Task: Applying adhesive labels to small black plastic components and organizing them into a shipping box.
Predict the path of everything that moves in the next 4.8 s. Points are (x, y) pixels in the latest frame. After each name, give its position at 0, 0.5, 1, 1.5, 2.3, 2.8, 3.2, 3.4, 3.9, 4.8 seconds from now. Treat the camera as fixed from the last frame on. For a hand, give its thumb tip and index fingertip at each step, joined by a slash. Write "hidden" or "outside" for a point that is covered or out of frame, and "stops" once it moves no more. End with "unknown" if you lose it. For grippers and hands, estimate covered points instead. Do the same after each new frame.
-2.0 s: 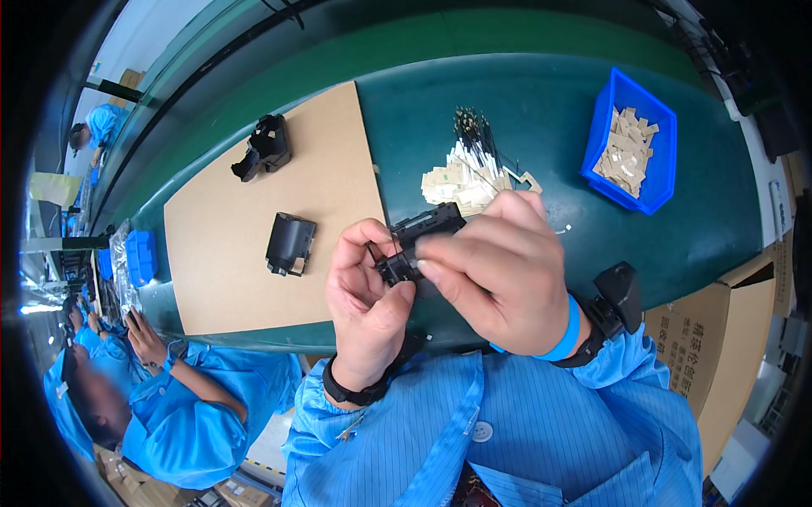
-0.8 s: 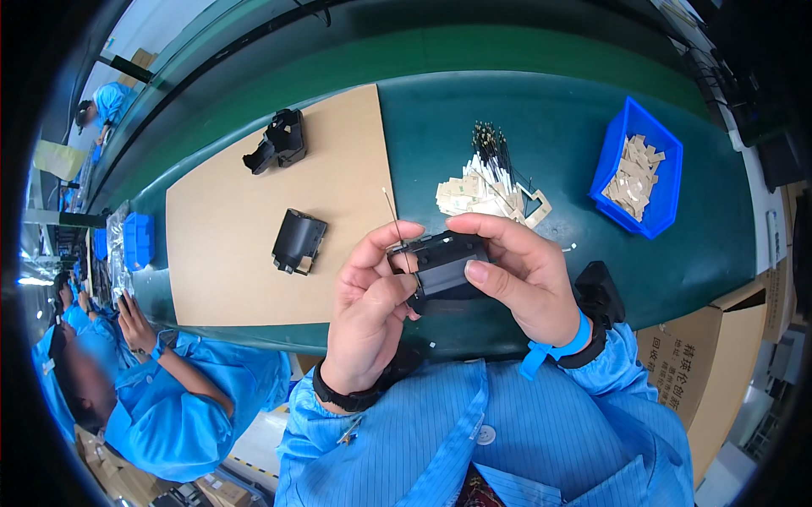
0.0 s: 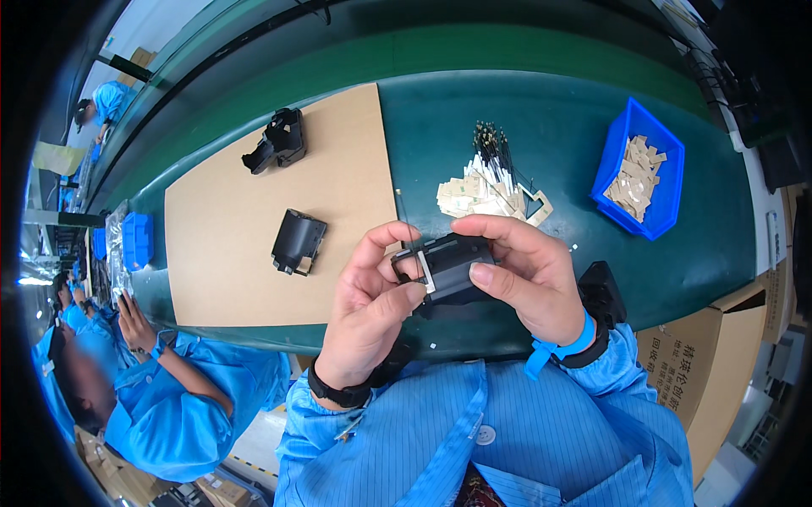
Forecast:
black plastic housing: (447, 269) (447, 267) (452, 272) (455, 267) (421, 237) (422, 237) (423, 238) (427, 239) (427, 241) (449, 246)
tan backing paper piece: hidden hidden hidden hidden (434, 282) (430, 288) (431, 290) (432, 291) (667, 176) hidden
left hand: (420, 289)/(412, 225) (426, 286)/(409, 218) (405, 265)/(424, 235) (444, 318)/(426, 232) (405, 288)/(378, 220) (416, 299)/(375, 225) (419, 300)/(379, 225) (418, 303)/(382, 227) (406, 303)/(376, 220) (457, 305)/(408, 230)
right hand: (478, 271)/(458, 220) (477, 272)/(456, 220) (477, 267)/(455, 222) (483, 256)/(458, 212) (451, 301)/(454, 286) (448, 293)/(454, 277) (449, 290)/(462, 278) (455, 290)/(466, 282) (683, 193)/(684, 189) (481, 286)/(498, 276)

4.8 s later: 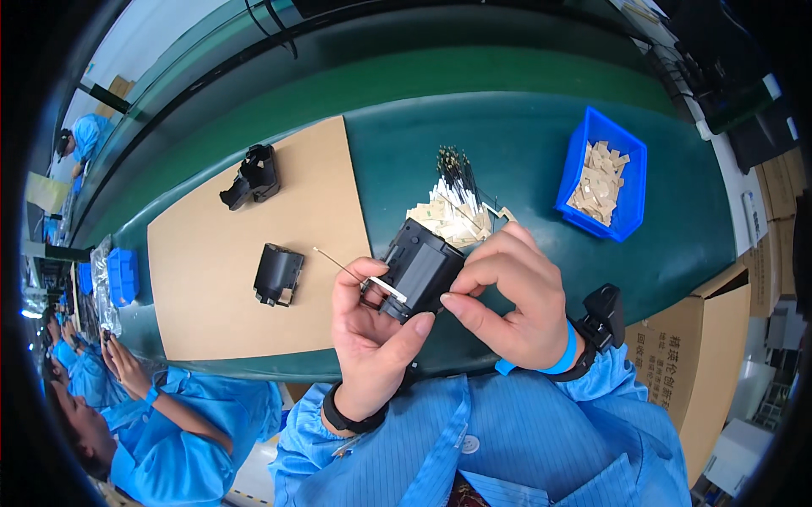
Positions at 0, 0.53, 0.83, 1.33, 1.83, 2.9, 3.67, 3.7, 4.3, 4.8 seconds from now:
black plastic housing: (417, 269) (419, 274) (419, 274) (413, 268) (409, 269) (407, 269) (415, 271) (415, 271) (424, 271) (286, 64)
left hand: (430, 323)/(379, 257) (432, 323)/(385, 260) (434, 331)/(388, 258) (424, 332)/(372, 260) (415, 329)/(368, 256) (408, 329)/(371, 256) (420, 305)/(375, 262) (420, 304)/(375, 262) (400, 301)/(379, 235) (311, 82)/(299, 58)
right hand: (451, 304)/(466, 293) (452, 293)/(471, 289) (452, 284)/(466, 265) (414, 303)/(427, 215) (415, 294)/(419, 220) (416, 299)/(410, 225) (435, 273)/(416, 235) (435, 274)/(417, 234) (461, 260)/(447, 219) (512, 242)/(509, 232)

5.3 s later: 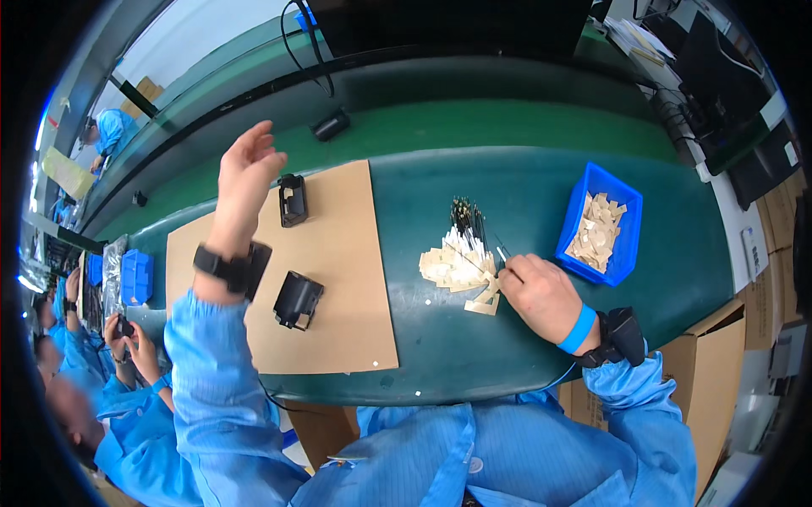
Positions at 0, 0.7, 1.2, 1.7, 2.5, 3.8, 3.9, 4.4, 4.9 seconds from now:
adhesive flex antenna with wire: (492, 286) (446, 323) (427, 335) (414, 344) (446, 351) (409, 334) (408, 335) (409, 338) (413, 331)
tan backing paper piece: (490, 290) (452, 323) (427, 353) (427, 345) (614, 226) hidden hidden hidden hidden
left hand: (280, 154)/(271, 124) (438, 359)/(450, 345) (431, 365)/(440, 354) (421, 358)/(428, 343) (441, 375)/(453, 366) (407, 348)/(409, 340) (405, 348)/(407, 339) (407, 354)/(408, 341) (401, 359)/(390, 323)
right hand: (516, 287)/(514, 281) (447, 357)/(438, 329) (447, 352)/(443, 336) (440, 356)/(430, 338) (618, 240)/(615, 232) (446, 348)/(438, 333) (448, 348)/(439, 333) (424, 345)/(424, 332) (432, 328)/(436, 322)

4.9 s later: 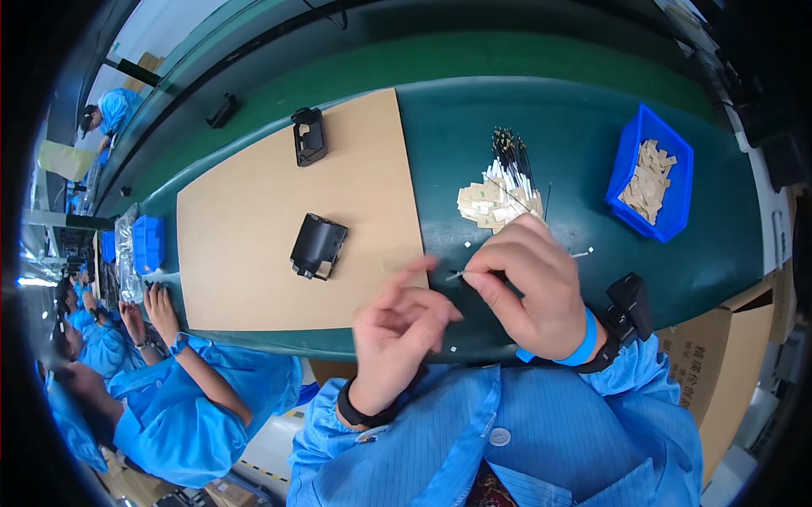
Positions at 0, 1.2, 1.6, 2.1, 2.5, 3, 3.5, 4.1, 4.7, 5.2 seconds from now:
black plastic housing: (318, 246) (447, 249) (450, 249) (449, 246) stops
adhesive flex antenna with wire: (457, 275) (439, 271) (441, 270) (439, 271) (437, 269) (438, 266) (435, 264) (439, 258) stops
left hand: (439, 308)/(427, 266) (403, 281)/(410, 257) (436, 308)/(427, 245) (447, 297)/(425, 250) (432, 297)/(424, 242) (436, 292)/(423, 244) (437, 287)/(422, 247) (434, 286)/(418, 241) (428, 293)/(419, 241) (441, 292)/(424, 242)
right hand: (479, 272)/(485, 265) (465, 283)/(470, 276) (463, 287)/(471, 279) (463, 285)/(468, 278) (463, 281)/(464, 272) (460, 278)/(465, 270) (460, 275)/(461, 266) (462, 270)/(464, 266) (461, 273)/(465, 260) (464, 271)/(466, 267)

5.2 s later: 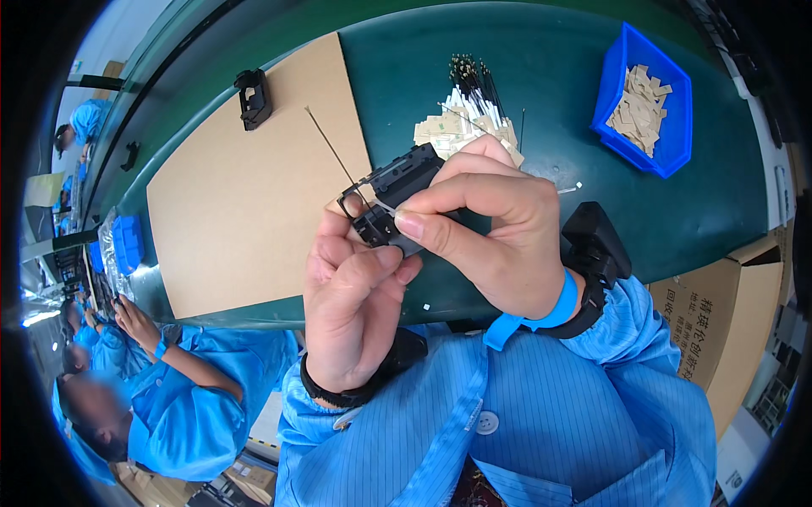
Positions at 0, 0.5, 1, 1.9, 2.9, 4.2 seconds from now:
black plastic housing: (393, 190) (389, 186) (390, 185) (392, 186) (406, 200) (402, 196)
left hand: (387, 250)/(363, 193) (384, 238)/(361, 189) (390, 240)/(362, 191) (388, 241)/(361, 192) (391, 250)/(364, 192) (402, 228)/(376, 189)
right hand: (412, 222)/(414, 217) (402, 219)/(406, 207) (411, 220)/(413, 220) (410, 226)/(409, 215) (460, 212)/(455, 184) (430, 243)/(430, 184)

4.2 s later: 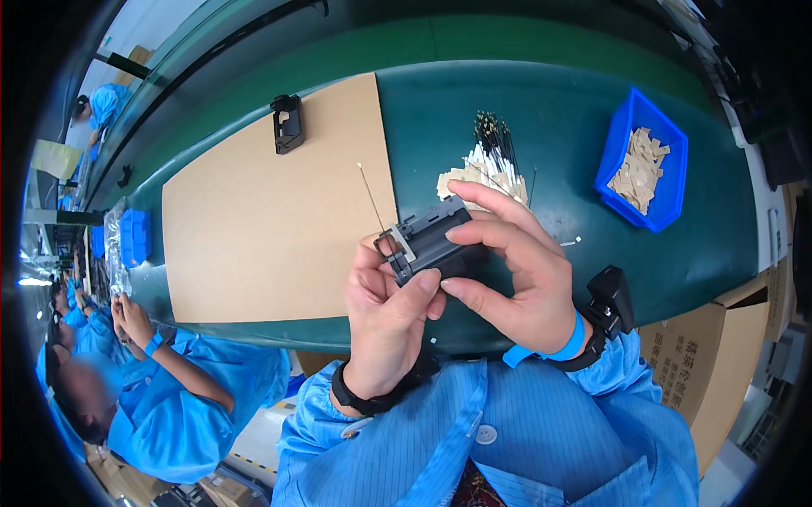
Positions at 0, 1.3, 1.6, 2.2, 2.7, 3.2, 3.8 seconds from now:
black plastic housing: (431, 242) (444, 256) (440, 262) (439, 260) (436, 251) (424, 237) (420, 229)
adhesive flex antenna with wire: (402, 247) (406, 268) (410, 268) (400, 256) (406, 256) (392, 248) (393, 251)
left hand: (430, 271)/(407, 233) (405, 277)/(403, 225) (415, 282)/(409, 230) (406, 259)/(406, 224) (425, 282)/(406, 222) (429, 288)/(389, 215) (406, 296)/(373, 220)
right hand: (452, 285)/(457, 235) (469, 287)/(463, 255) (468, 290)/(459, 262) (465, 291)/(456, 262) (466, 274)/(455, 234) (464, 278)/(460, 256) (456, 300)/(442, 284)

